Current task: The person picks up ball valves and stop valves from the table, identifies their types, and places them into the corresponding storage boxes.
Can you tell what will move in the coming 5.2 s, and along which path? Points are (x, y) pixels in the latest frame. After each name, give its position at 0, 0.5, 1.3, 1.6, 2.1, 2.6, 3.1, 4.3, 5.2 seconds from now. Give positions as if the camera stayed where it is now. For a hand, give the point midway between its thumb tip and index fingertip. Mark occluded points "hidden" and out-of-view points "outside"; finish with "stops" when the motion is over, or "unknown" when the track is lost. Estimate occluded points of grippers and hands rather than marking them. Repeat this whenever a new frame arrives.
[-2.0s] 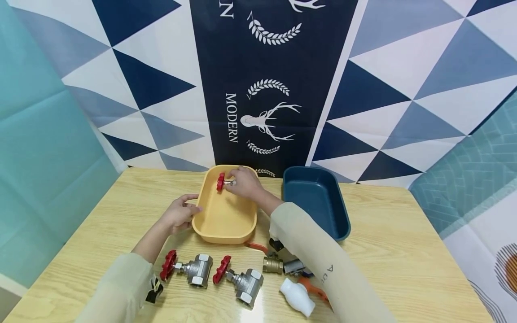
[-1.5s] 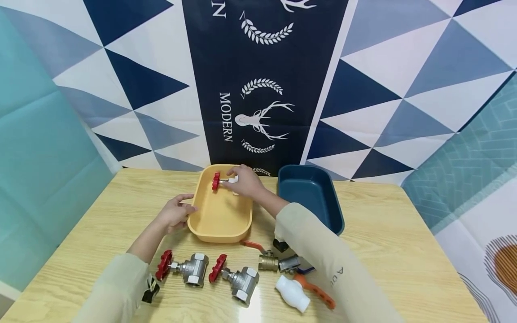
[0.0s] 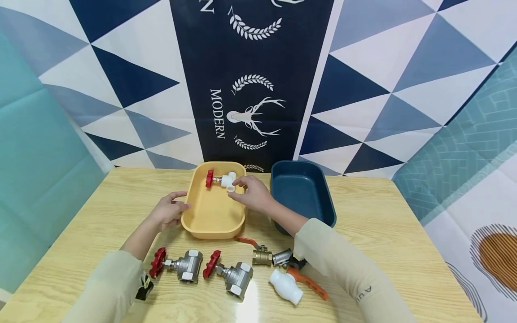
right hand: (239, 190) (241, 193) (242, 205) (245, 209) (246, 219) (246, 229) (245, 240) (233, 261) (229, 271)

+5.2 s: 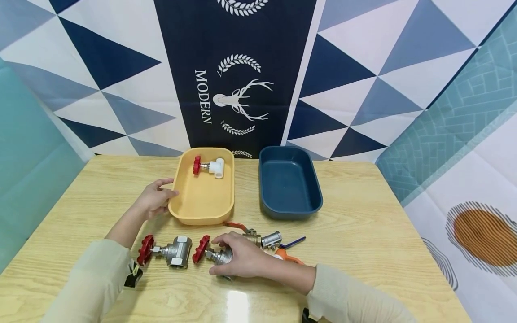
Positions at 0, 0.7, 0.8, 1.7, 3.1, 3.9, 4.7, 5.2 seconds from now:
steel stop valve with red handwheel: (219, 257) (219, 258) (218, 257) (219, 257) (218, 255) (217, 247) (215, 240) (214, 235)
right hand: (218, 257) (219, 263) (220, 263) (223, 260) (220, 260) (220, 253) (218, 246) (217, 239)

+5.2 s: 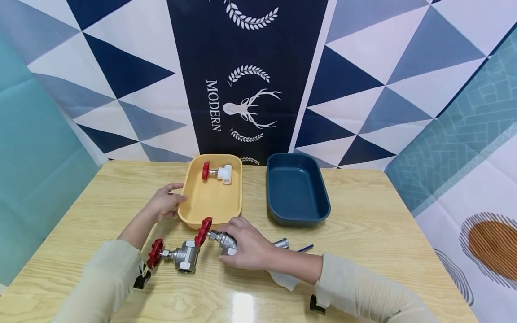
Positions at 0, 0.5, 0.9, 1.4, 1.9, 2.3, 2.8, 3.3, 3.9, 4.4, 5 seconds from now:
steel stop valve with red handwheel: (223, 240) (220, 236) (220, 231) (220, 225) (217, 220) (215, 217) (215, 214) (214, 210) (212, 206) (211, 203) (210, 201)
right hand: (225, 244) (224, 240) (222, 236) (222, 230) (219, 225) (218, 221) (218, 218) (216, 214) (215, 210) (214, 207) (214, 205)

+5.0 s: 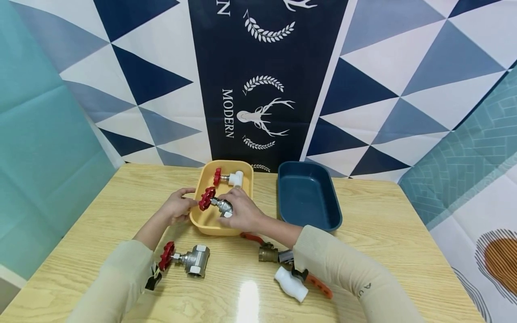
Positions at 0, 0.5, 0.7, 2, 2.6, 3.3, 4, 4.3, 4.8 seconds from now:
right hand: (226, 210) (225, 210) (224, 210) (225, 206) (225, 204) (224, 201) stops

